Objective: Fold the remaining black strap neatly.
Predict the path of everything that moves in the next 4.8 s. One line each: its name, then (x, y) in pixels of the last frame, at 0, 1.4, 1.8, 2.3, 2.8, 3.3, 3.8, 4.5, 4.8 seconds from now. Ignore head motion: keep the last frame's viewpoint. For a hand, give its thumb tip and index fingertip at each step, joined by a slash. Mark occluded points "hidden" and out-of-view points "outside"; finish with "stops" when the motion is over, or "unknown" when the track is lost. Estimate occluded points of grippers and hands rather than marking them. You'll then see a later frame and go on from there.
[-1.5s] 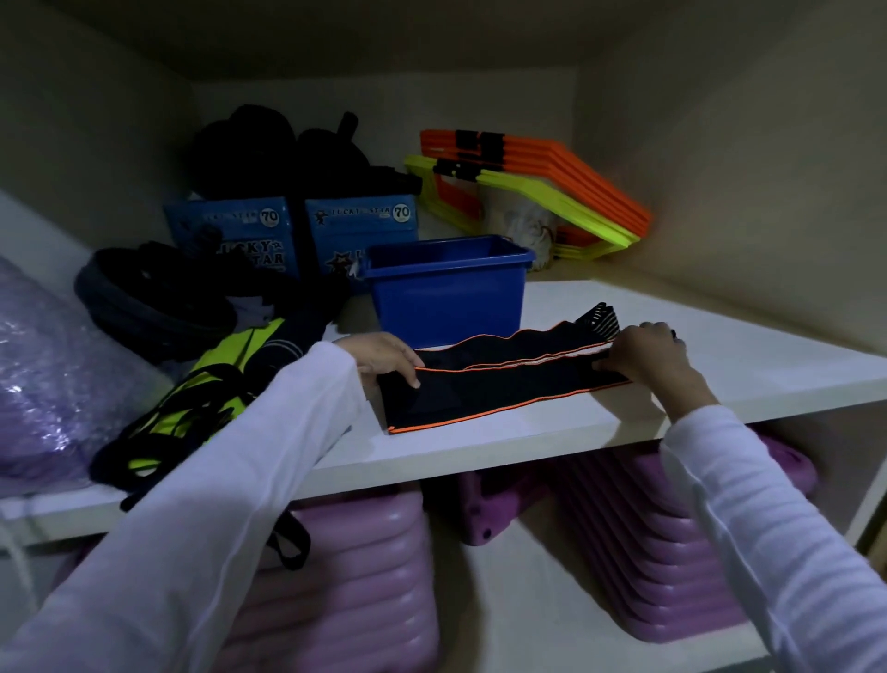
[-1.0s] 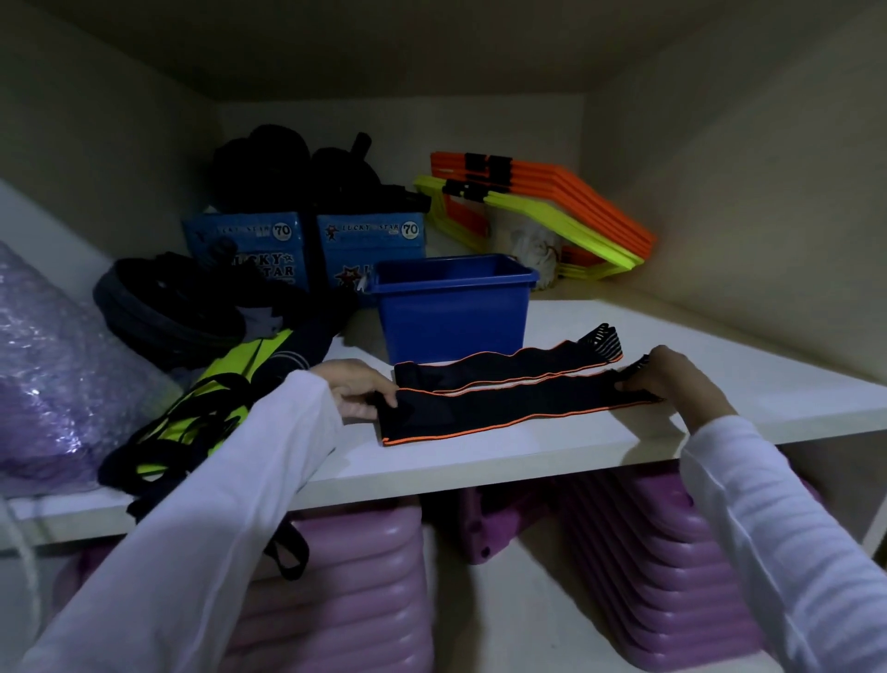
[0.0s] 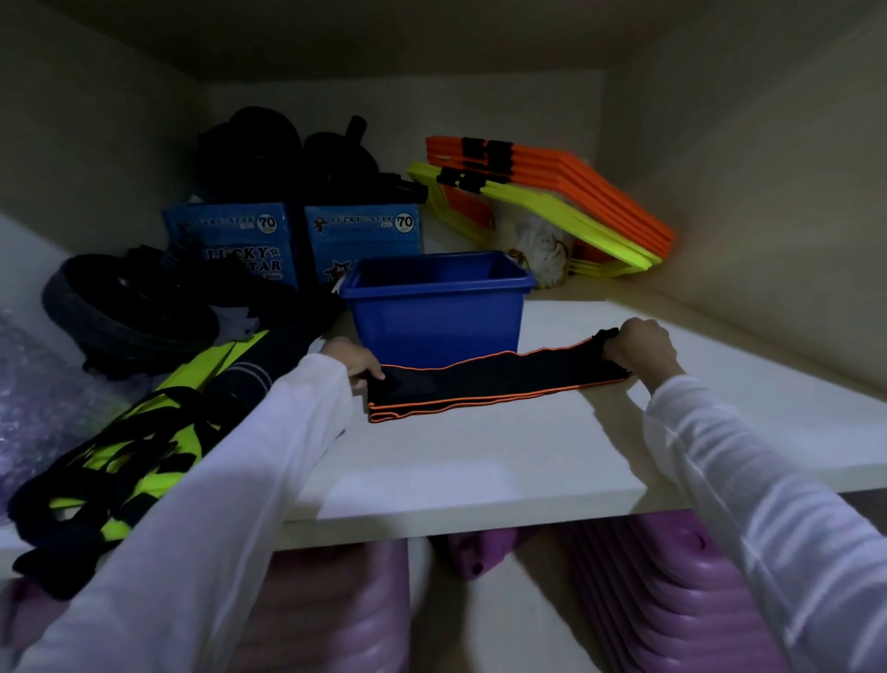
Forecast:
black strap with orange edges: (496, 376) (621, 383) (654, 388) (633, 393) (629, 393) (633, 390) stops
black strap with orange edges: (492, 400) (679, 384) hidden hidden hidden hidden hidden hidden hidden
left hand: (380, 382)/(373, 370) (549, 401)/(547, 399) (595, 425)/(577, 427) (626, 438)/(592, 439) (618, 448)/(607, 418) (631, 451)/(627, 432) (630, 464)/(632, 442) (624, 428)/(641, 414) (612, 434)/(629, 419)
right hand: (616, 342)/(625, 347) (710, 349)/(721, 331) (663, 395)/(677, 401) (668, 415)/(697, 433) (676, 413)/(703, 437) (686, 424)/(681, 421) (686, 424)/(668, 411) (663, 449)/(643, 420) (665, 442)/(652, 417)

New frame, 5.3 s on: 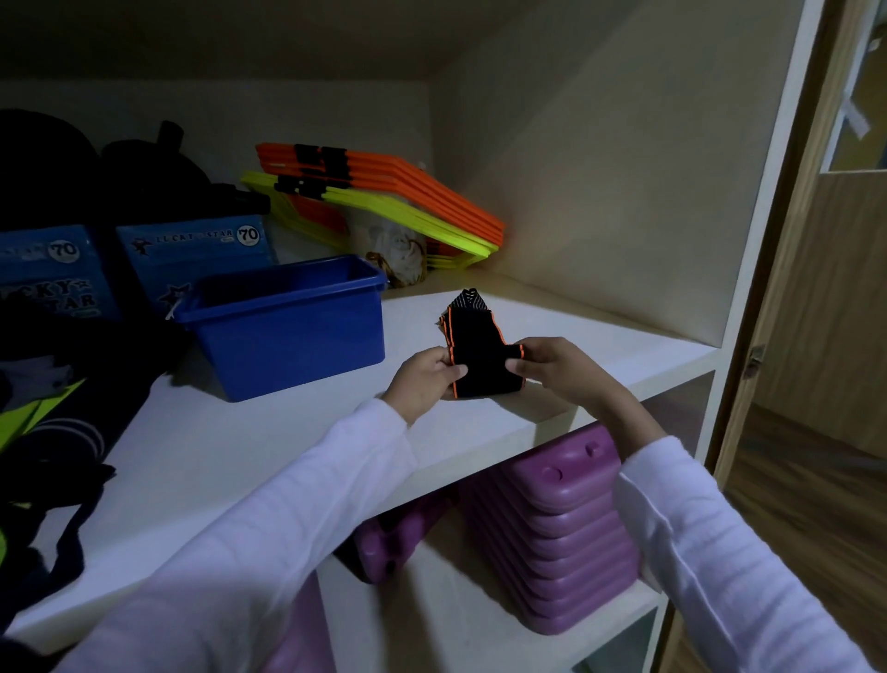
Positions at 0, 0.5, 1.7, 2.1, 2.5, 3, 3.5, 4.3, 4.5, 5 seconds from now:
left hand: (462, 370)/(468, 370) (476, 355)/(466, 365) (475, 372)/(475, 355) (475, 382)/(476, 357) (464, 353)/(459, 362) (460, 357)/(444, 366) (464, 360)/(450, 360) (467, 375)/(477, 339) (468, 367)/(469, 340) (467, 346)/(460, 345)
right hand: (507, 360)/(502, 365) (506, 364)/(517, 373) (503, 361)/(486, 358) (496, 375)/(486, 353) (495, 346)/(506, 360) (495, 349)/(521, 356) (491, 349)/(501, 331) (488, 376)/(481, 345) (488, 363)/(484, 344) (486, 340)/(490, 349)

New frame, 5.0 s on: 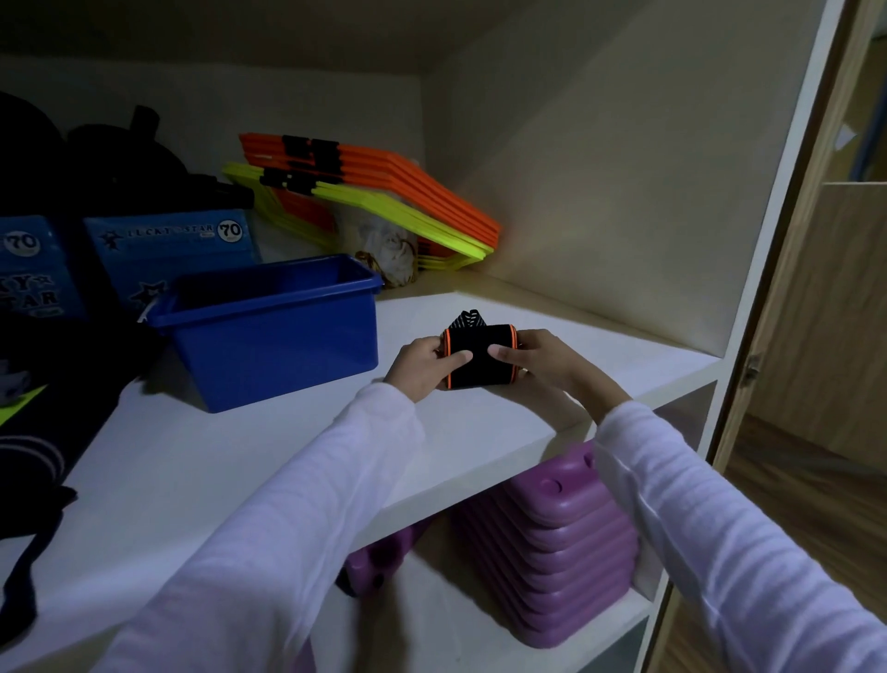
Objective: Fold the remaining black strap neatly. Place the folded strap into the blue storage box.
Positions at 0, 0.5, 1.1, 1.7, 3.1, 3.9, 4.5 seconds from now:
black strap with orange edges: (480, 355) (476, 366) (473, 369) (463, 367) (475, 356) (455, 300) (305, 211)
left hand: (467, 353)/(458, 352) (465, 354)/(450, 368) (464, 357)/(443, 370) (445, 349)/(433, 368) (468, 358)/(461, 359) (449, 294)/(448, 298) (276, 212)/(280, 212)
right hand: (487, 347)/(491, 357) (483, 347)/(521, 364) (481, 348)/(509, 349) (467, 393)/(466, 347) (475, 332)/(491, 354) (468, 280)/(463, 295) (313, 191)/(314, 201)

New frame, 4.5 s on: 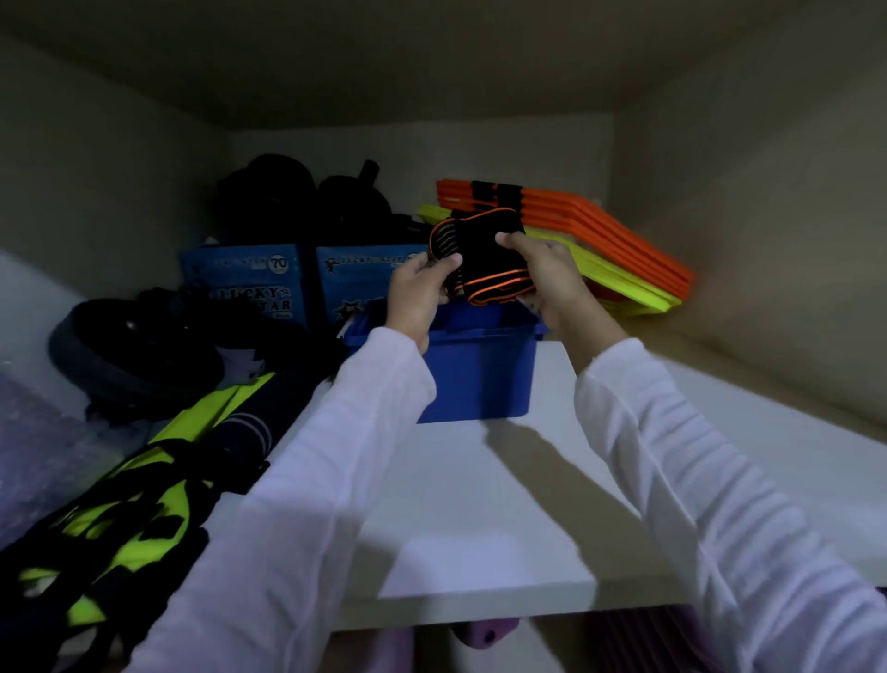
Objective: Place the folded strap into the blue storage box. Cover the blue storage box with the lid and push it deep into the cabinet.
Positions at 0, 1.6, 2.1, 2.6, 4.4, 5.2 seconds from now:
blue plastic storage box: (460, 364) (451, 338) (450, 336) (453, 331) hidden hidden
left hand: (458, 256)/(461, 257) (342, 318)/(335, 327) (340, 316)/(336, 323) (344, 321)/(337, 330) unknown

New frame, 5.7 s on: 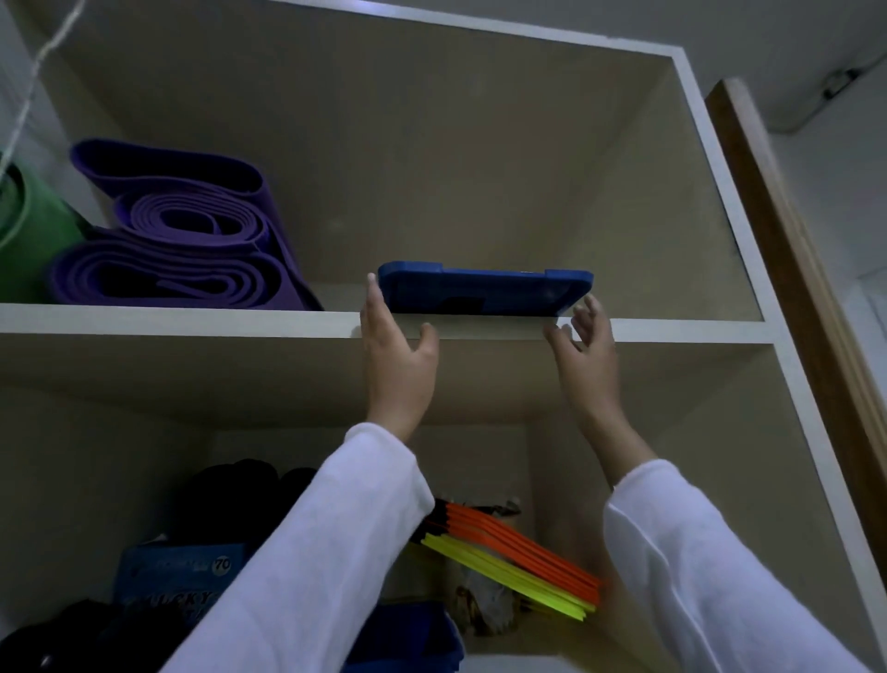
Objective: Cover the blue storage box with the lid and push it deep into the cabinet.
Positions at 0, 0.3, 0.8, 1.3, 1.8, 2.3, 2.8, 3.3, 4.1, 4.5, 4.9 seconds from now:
blue lid with handle: (481, 290) (481, 289) (479, 274) (483, 228) (516, 253) (515, 375) (446, 494) (409, 531) (400, 535) (386, 507) (375, 527)
left hand: (426, 322)/(372, 272) (425, 327)/(374, 278) (401, 308)/(358, 250) (340, 243)/(299, 174) (319, 298)/(234, 209) (331, 453)/(265, 361) (326, 548)/(286, 485) (332, 539)/(302, 500) (364, 473)/(361, 458) (327, 476)/(322, 468) (292, 512)/(300, 514)
right hand: (550, 322)/(578, 289) (549, 324)/(567, 285) (557, 294)/(581, 253) (596, 240)/(639, 204) (652, 274)/(710, 238) (638, 374)/(698, 331) (561, 472)/(572, 446) (496, 496)/(500, 478) (445, 461)/(452, 452) (450, 502)/(473, 481) (447, 555)/(450, 567)

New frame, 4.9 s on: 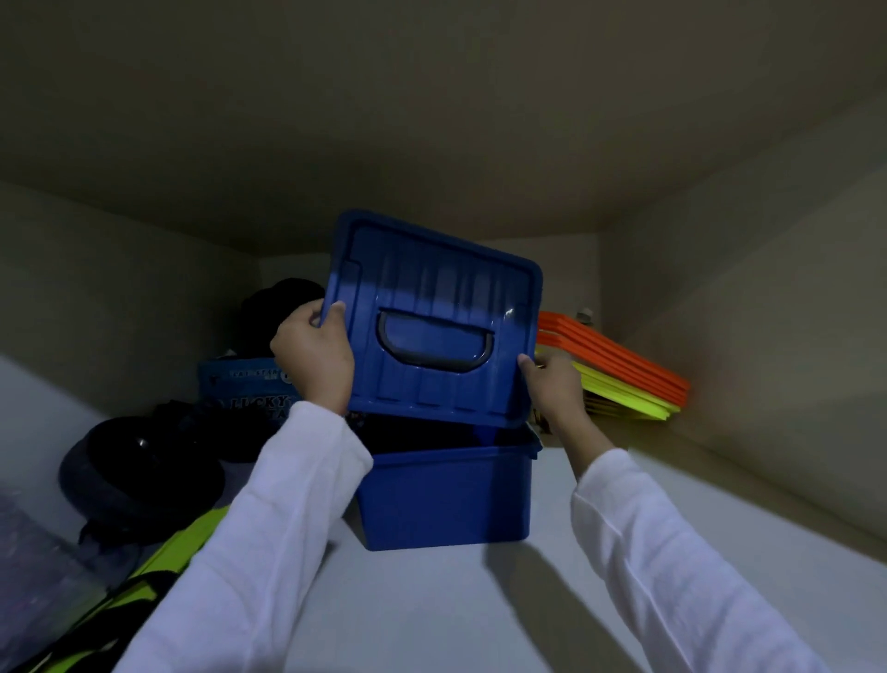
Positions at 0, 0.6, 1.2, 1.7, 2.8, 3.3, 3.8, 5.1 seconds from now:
blue lid with handle: (434, 321) (424, 390) (435, 417) (439, 426) stops
left hand: (330, 300)/(341, 304) (329, 376)/(326, 380) (355, 409)/(336, 417) (365, 427)/(341, 431) (366, 430)/(343, 436) (366, 432)/(342, 439) stops
right hand: (522, 351)/(524, 364) (515, 386)/(519, 399) (520, 410)/(527, 424) (527, 416)/(536, 424) (520, 416)/(525, 425) (512, 415)/(524, 432) (521, 419)/(526, 427) (514, 416)/(511, 425)

